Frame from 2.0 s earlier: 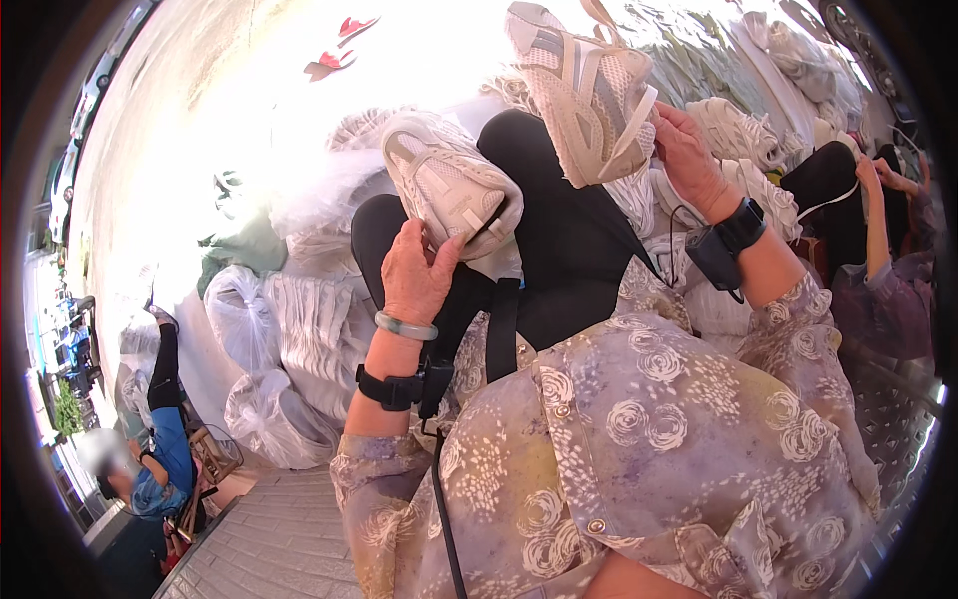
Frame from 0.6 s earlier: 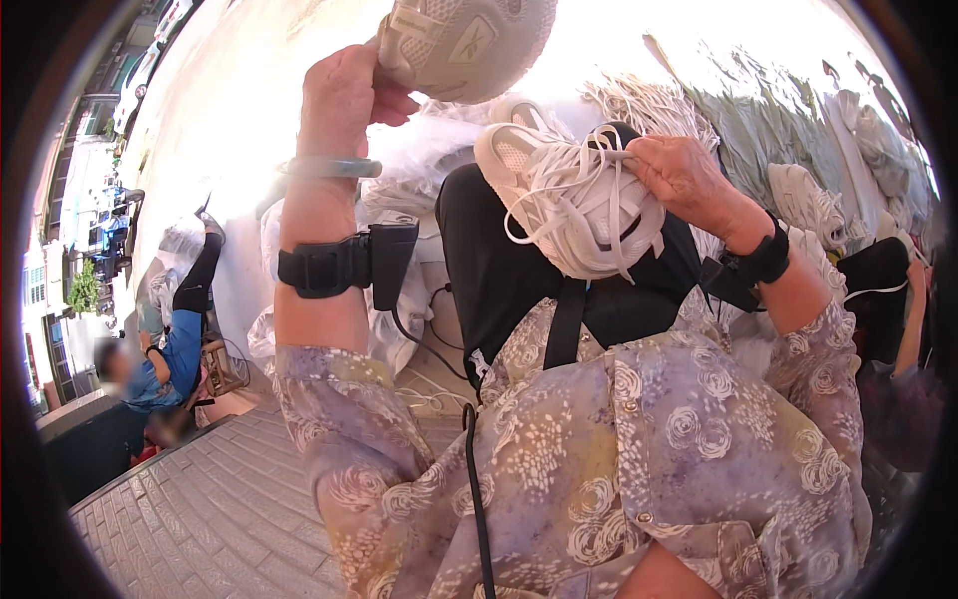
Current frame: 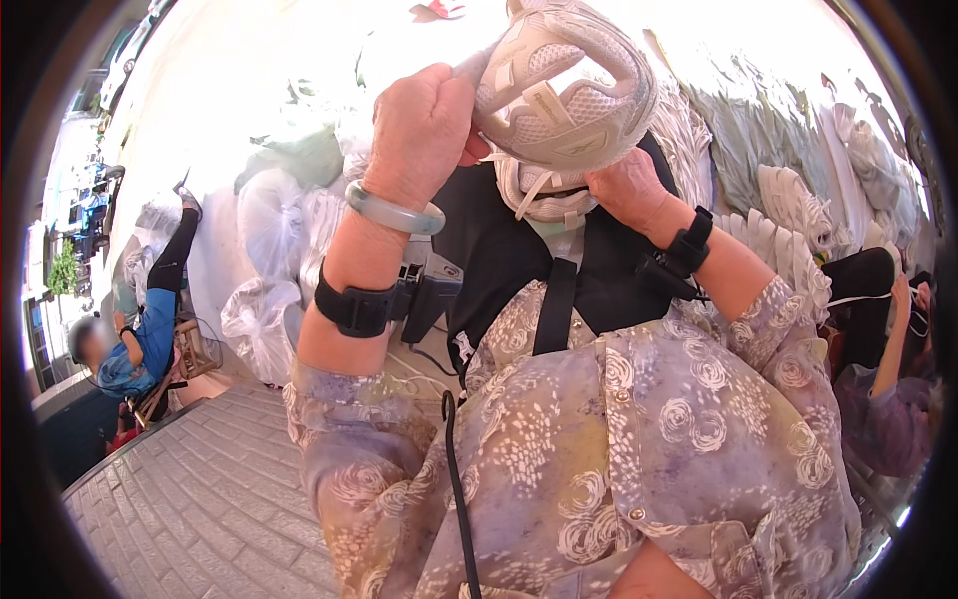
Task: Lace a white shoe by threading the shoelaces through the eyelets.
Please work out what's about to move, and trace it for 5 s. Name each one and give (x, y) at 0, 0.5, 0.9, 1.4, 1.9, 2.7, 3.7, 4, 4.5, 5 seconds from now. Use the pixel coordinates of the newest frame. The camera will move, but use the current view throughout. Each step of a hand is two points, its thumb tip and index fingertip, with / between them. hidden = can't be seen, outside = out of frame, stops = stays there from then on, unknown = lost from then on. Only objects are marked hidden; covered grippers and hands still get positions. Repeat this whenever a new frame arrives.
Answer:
white shoe uppers, nested stack: (566, 87) (539, 157) (528, 151) (523, 157) (475, 189) (440, 245) (540, 176) stops
flat white shoelace: hidden hidden hidden hidden hidden (687, 272) (816, 124) (708, 137) (618, 160) (568, 156)
left hand: (471, 73)/(482, 105) (490, 180)/(479, 190) (509, 185)/(493, 180) (504, 177)/(493, 181) (471, 215)/(473, 195) (442, 282)/(452, 239) (571, 199)/(574, 148) (674, 180)/(679, 126) (482, 178)/(485, 186) (551, 164)/(555, 164)
right hand: (590, 169)/(593, 166) (637, 149)/(628, 143) (582, 189)/(589, 150) (579, 191)/(581, 162) (702, 191)/(699, 191) (686, 273)/(687, 275) (836, 167)/(823, 177) (778, 127)/(774, 136) (740, 137)/(741, 125) (581, 155)/(575, 150)

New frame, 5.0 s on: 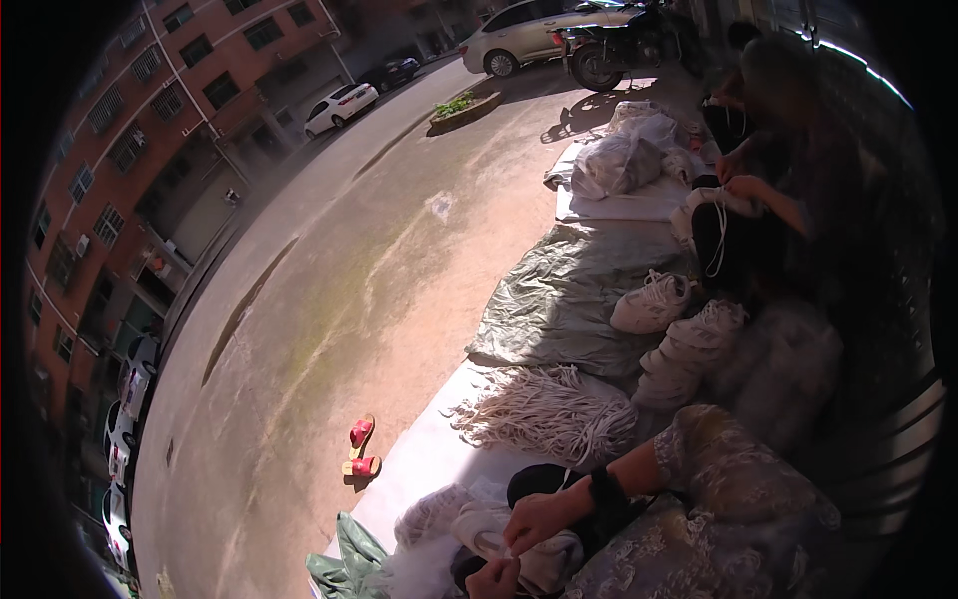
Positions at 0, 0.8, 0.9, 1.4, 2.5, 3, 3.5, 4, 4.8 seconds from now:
white shoe uppers, nested stack: (516, 547) (516, 547) (516, 547) (516, 547) (541, 542) stops
flat white shoelace: (513, 553) (532, 501) (541, 508) (547, 486) (510, 542) (512, 545) (517, 543) (514, 544) (509, 543)
left hand: (512, 563)/(514, 558) (508, 583)/(515, 587) (513, 573)/(517, 574) (510, 561)/(504, 569) (516, 551)/(505, 554) (520, 552)/(508, 554) (525, 553)/(512, 553) (526, 553)/(513, 552) (518, 552)/(506, 552)
right hand: (515, 553)/(513, 546) (541, 443)/(547, 442) (547, 458)/(547, 452) (509, 569)/(505, 560) (519, 527)/(520, 526) (530, 530)/(528, 527) (530, 529)/(536, 523) (527, 538)/(526, 533) (507, 527)/(501, 526)

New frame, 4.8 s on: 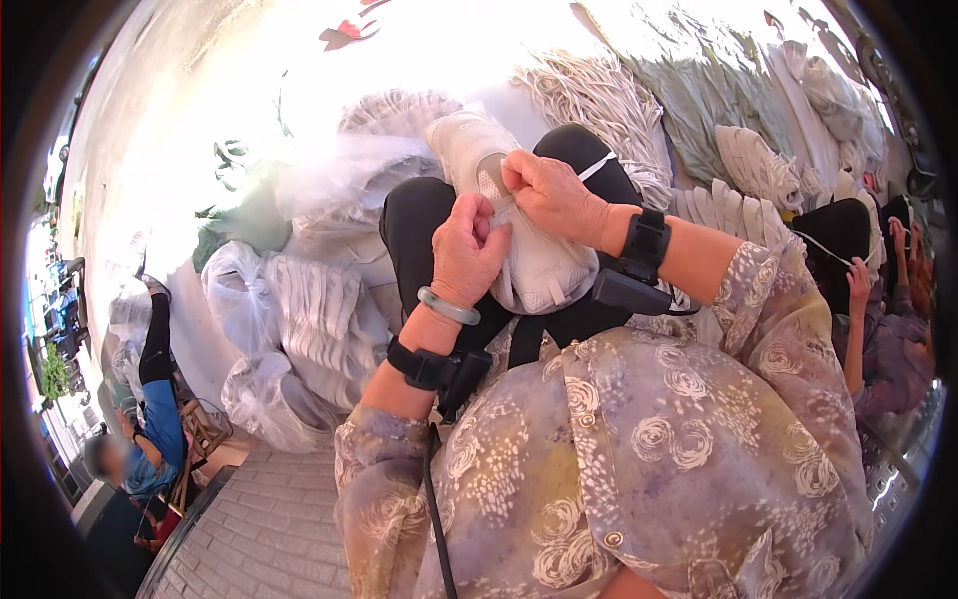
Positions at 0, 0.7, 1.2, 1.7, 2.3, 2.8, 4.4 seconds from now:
white shoe uppers, nested stack: (528, 237) (510, 206) (520, 203) (512, 214) (530, 219) stops
flat white shoelace: (504, 207) (579, 166) (600, 164) (593, 161) (506, 197) (509, 187) (505, 181)
left hand: (503, 227)/(489, 215) (471, 223)/(463, 212) (492, 221)/(490, 212) (491, 229)/(492, 219) (502, 223)/(497, 208) (497, 212)/(494, 196) (309, 209)/(302, 202)
right hand: (523, 185)/(516, 177) (477, 212)/(480, 205) (500, 204)/(496, 190) (488, 200)/(491, 195) (516, 212)/(521, 198) (513, 197)/(519, 189) (583, 178)/(589, 168)

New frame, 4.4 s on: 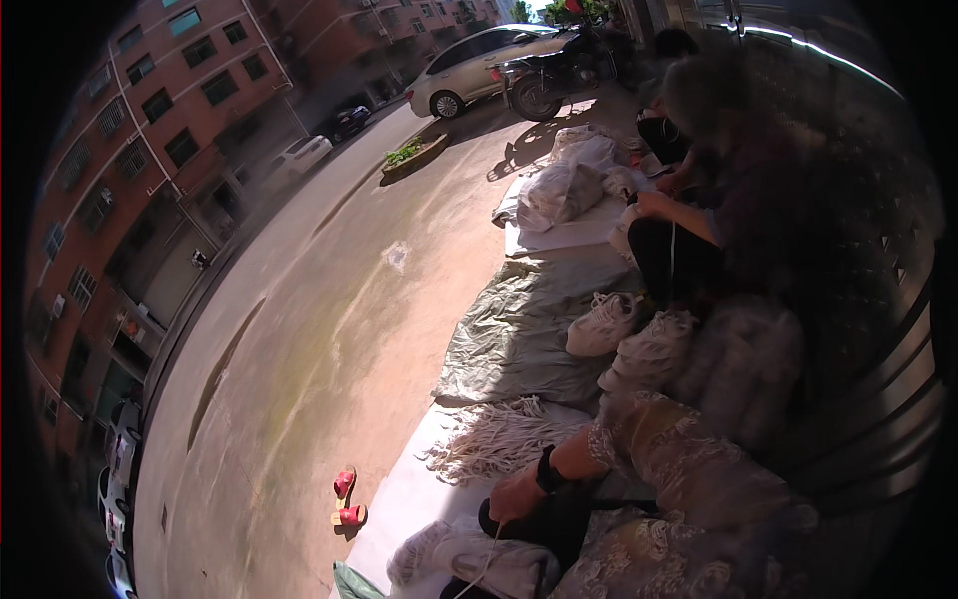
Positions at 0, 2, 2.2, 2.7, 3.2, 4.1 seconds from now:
white shoe uppers, nested stack: (494, 563) (494, 563) (494, 563) (494, 563) (509, 570) (512, 573)
flat white shoelace: (491, 557) hidden (507, 542) outside (488, 560) (477, 552)

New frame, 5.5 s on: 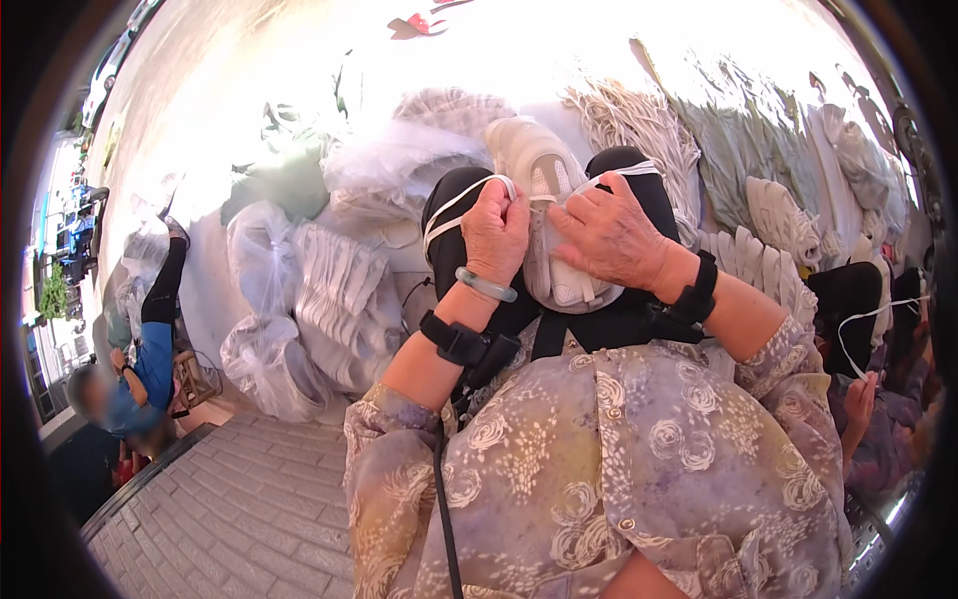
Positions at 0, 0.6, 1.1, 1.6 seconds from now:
flat white shoelace: (542, 199) (539, 190) (534, 195) (590, 175)
left hand: (519, 196)/(518, 199) (538, 197)/(525, 193) (548, 239)/(520, 207) (533, 224)/(524, 221)
right hand: (558, 254)/(565, 219) (563, 229)/(561, 201) (564, 220)/(556, 200) (560, 217)/(550, 201)

